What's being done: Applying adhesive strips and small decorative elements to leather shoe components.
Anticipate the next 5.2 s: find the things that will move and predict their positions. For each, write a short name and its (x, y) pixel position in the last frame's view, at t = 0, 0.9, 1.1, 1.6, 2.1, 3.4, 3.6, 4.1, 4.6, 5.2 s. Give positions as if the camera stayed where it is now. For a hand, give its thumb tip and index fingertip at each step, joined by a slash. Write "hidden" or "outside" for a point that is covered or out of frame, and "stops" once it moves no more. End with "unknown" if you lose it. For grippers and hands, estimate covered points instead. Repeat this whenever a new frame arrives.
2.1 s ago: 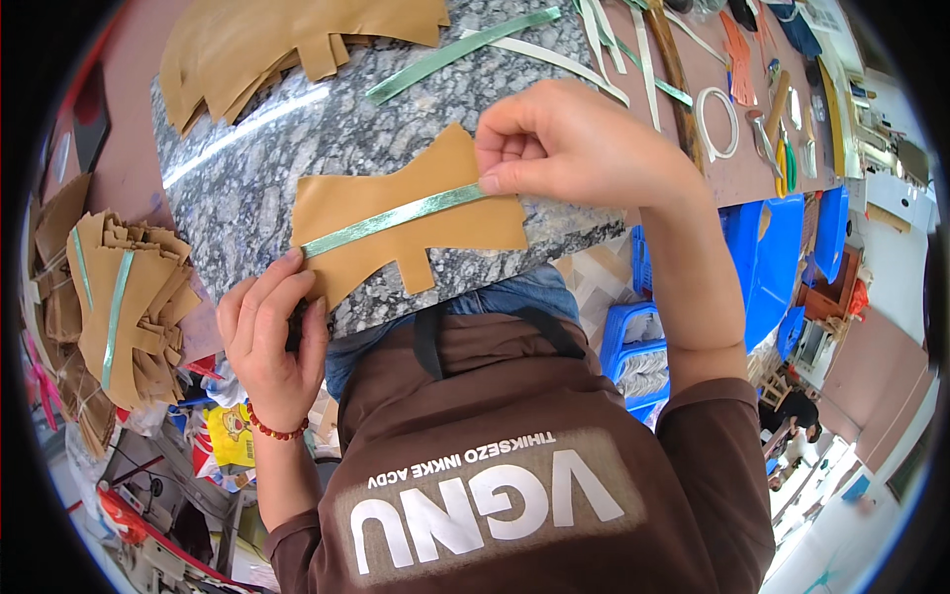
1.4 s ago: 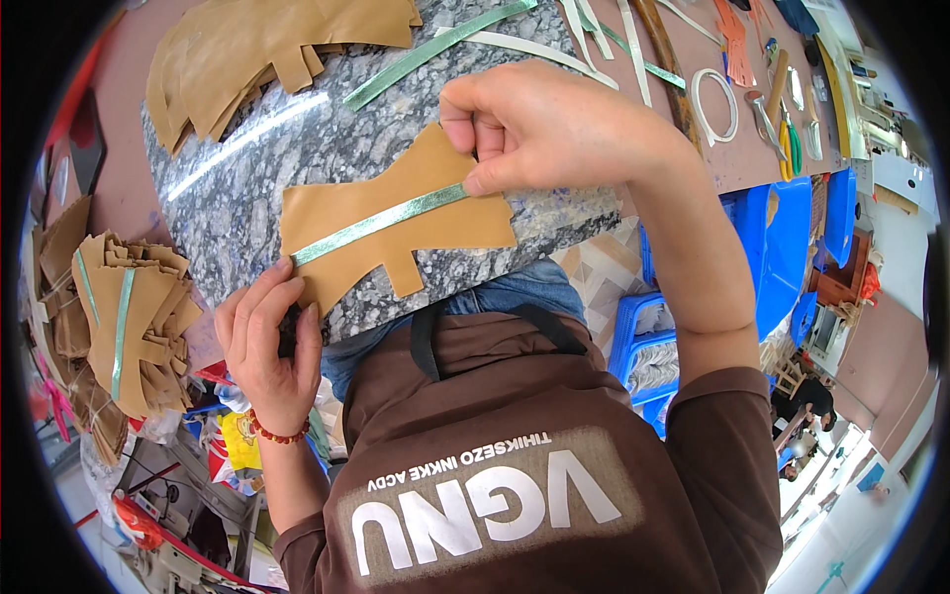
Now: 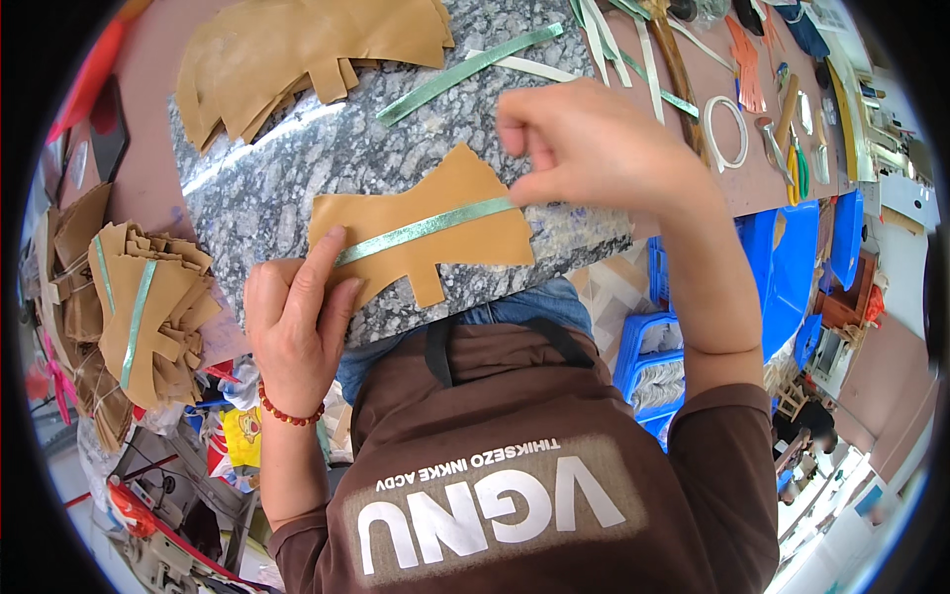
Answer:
tan leather shoe piece: (420, 235) (420, 235) (420, 235) (473, 222) (451, 299) (122, 316) stops
metallic green strip: (423, 227) (348, 257) (348, 257) (459, 219) hidden (115, 321) stops
metallic green strip: hidden hidden hidden hidden hidden (662, 73) (741, 23) (476, 19) (135, 297) (135, 155)
left hand: (345, 284)/(336, 234) (454, 244)/(455, 187) (456, 242)/(456, 191) (440, 237)/(437, 197) (361, 273)/(373, 263) (486, 173)/(475, 107) (454, 194)/(440, 123) (205, 305)/(125, 298) (208, 312)/(131, 325) (188, 341)/(127, 379)
right hand: (524, 181)/(531, 150) (510, 176)/(481, 138) (507, 179)/(477, 146) (501, 194)/(475, 168) (492, 315)/(464, 189) outside (754, 29)/(737, 17) (563, 83)/(550, 86) (195, 330)/(142, 277) (201, 172)/(141, 184)

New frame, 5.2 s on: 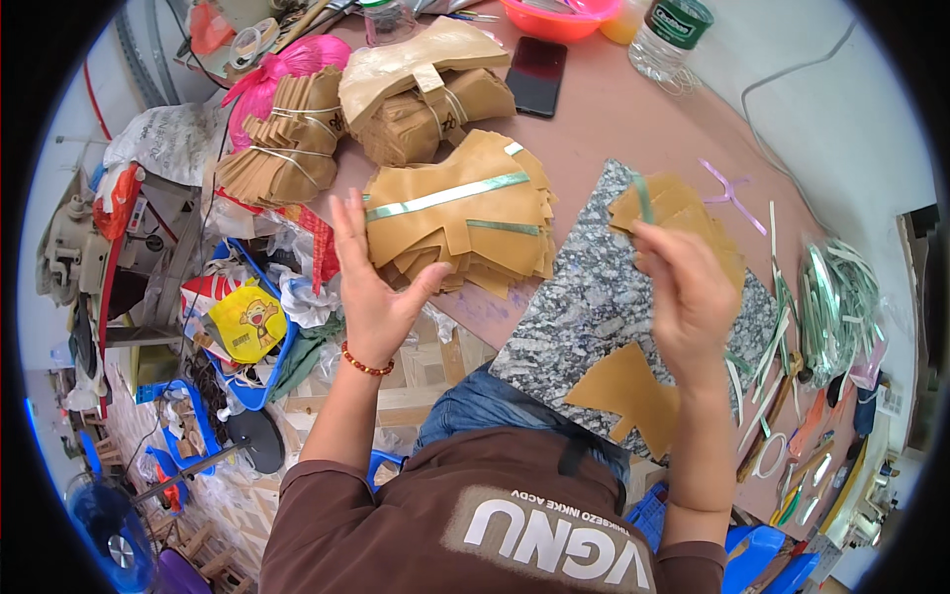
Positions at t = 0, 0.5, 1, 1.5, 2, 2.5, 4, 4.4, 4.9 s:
metallic green strip: (644, 203) (742, 377) (627, 379) (606, 381) (609, 384) (607, 382) (628, 390) (633, 394) (662, 417)
left hand: (445, 269)/(348, 197) (403, 245)/(392, 203) (562, 400)/(564, 388) (559, 397)/(556, 391) (560, 398)/(558, 394) (560, 398)/(556, 395) (543, 371)/(566, 366) (551, 374)/(576, 369) (631, 397)/(661, 378)
right hand: (649, 266)/(640, 226) (739, 395)/(756, 364) (644, 391)/(642, 393) (626, 390)/(629, 399) (630, 394)/(630, 399) (627, 389)/(629, 396) (667, 415)/(683, 401) (676, 417)/(696, 405) (686, 429)/(697, 429)

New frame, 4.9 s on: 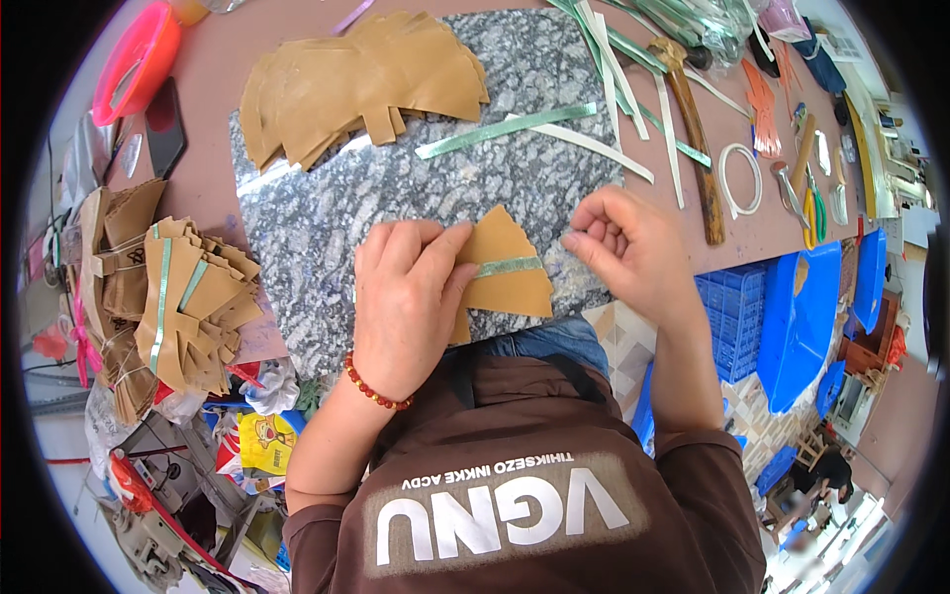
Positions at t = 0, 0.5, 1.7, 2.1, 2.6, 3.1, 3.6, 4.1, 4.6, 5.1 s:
tan leather shoe piece: (497, 270) (497, 270) (164, 414) (162, 296) (163, 316) stops
metallic green strip: (505, 267) (505, 267) hidden (161, 308) (159, 316) stops
metallic green strip: (505, 128) (505, 128) (505, 128) (505, 128) (510, 165) (517, 216) (487, 375) (388, 290) stops
left hand: (459, 272)/(463, 227) (461, 265)/(465, 239) (107, 411)/(118, 385) (156, 274)/(139, 256) (567, 254)/(579, 184) (509, 275)/(500, 189) (465, 382)/(468, 366) (383, 339)/(371, 332) (390, 340)/(374, 331) unknown
right hand: (569, 244)/(585, 233) (537, 242)/(535, 216) (543, 353)/(528, 251) (556, 154)/(552, 139) (518, 126)/(513, 115) (558, 241)/(595, 228) (502, 374)/(491, 341) (422, 279)/(440, 278) (426, 271)/(441, 275) (422, 270)/(441, 273)

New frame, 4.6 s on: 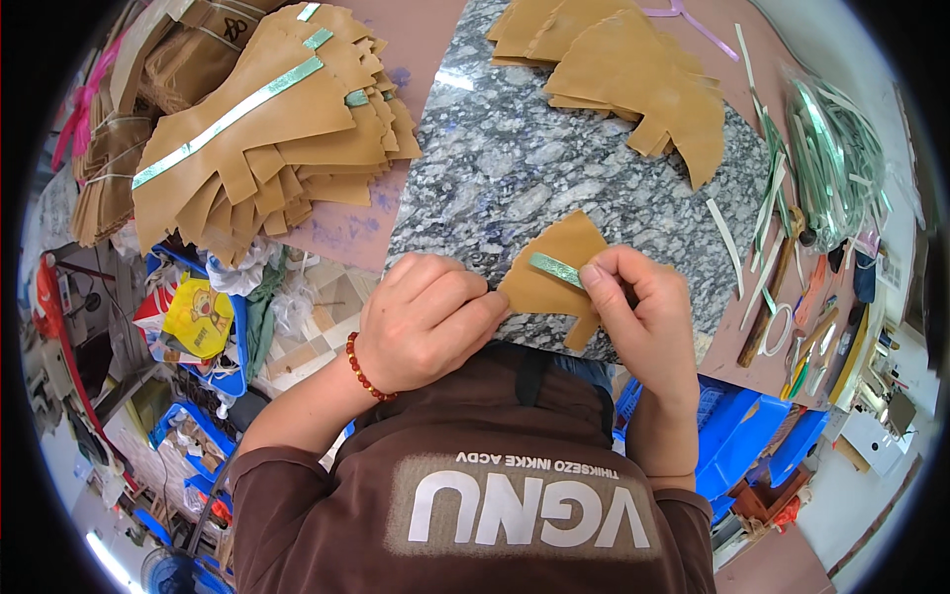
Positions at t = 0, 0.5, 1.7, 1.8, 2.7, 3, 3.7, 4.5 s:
metallic green strip: (558, 269) (553, 267) (602, 287) (602, 288) (592, 281) (603, 283) stops
right hand: (586, 276)/(587, 284) (581, 272)/(587, 282) (658, 312)/(660, 299) (655, 312)/(658, 297) (648, 305)/(668, 284) (665, 313)/(675, 289) (647, 307)/(669, 284) (653, 301)/(668, 279)

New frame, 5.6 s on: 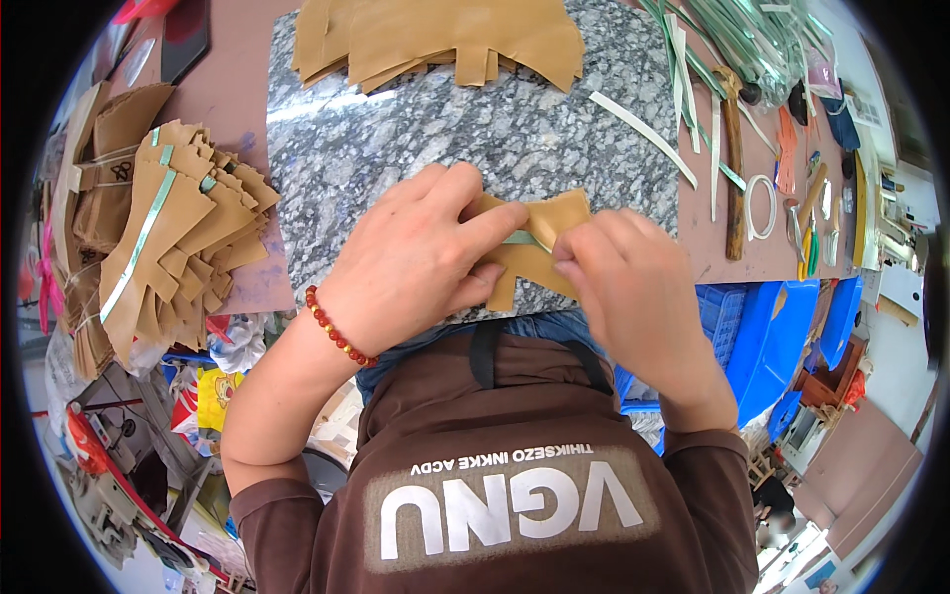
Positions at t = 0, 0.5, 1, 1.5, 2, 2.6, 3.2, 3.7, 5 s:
tan leather shoe piece: (527, 245) (477, 242) (477, 242) (477, 242) (477, 242) (477, 242) (477, 242) (475, 244) (400, 278)
metallic green strip: (518, 238) (487, 248) (468, 268) (497, 237) (500, 238) (507, 238) (507, 238) (550, 255) (419, 261)
left hand: (480, 266)/(520, 216) (444, 272)/(460, 203) (411, 264)/(427, 224) (397, 262)/(421, 227) (396, 259)/(428, 231) (392, 259)/(430, 232) (504, 234)/(523, 180) (492, 240)/(500, 224) (389, 254)/(372, 226)
right hand: (566, 268)/(573, 254) (570, 277)/(576, 251) (525, 304)/(544, 223) (580, 243)/(590, 219) (579, 243)/(593, 212) (604, 230)/(625, 208) (623, 225)/(640, 223) (625, 238)/(636, 231) (476, 235)/(477, 182)

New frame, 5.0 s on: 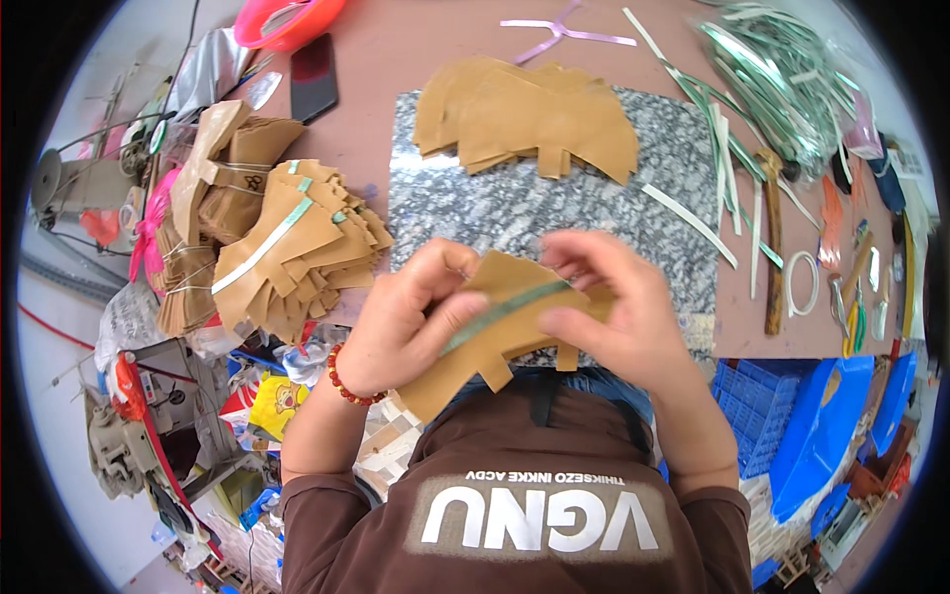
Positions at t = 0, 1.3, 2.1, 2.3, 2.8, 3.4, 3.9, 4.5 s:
tan leather shoe piece: (482, 327) (285, 247) (484, 236) stops
metallic green strip: (502, 312) (286, 243) (476, 242) stops
purple X-shaped decoration: (558, 30) (558, 30) (565, 27) outside (479, 213) (466, 228) (462, 221) (467, 220)
left hand: (480, 301)/(471, 279) (215, 277)/(202, 245) (404, 257)/(383, 214) (410, 273)/(397, 239) (441, 271)/(434, 225) (437, 295)/(434, 280) (430, 263)/(425, 250) (448, 264)/(444, 252)
right hand: (546, 296)/(552, 257) (721, 252)/(715, 247) (578, 39)/(589, 35) (593, 12)/(603, 9) (522, 241)/(532, 231) (512, 246)/(517, 236) (504, 241)/(517, 240) (509, 235)/(530, 235)

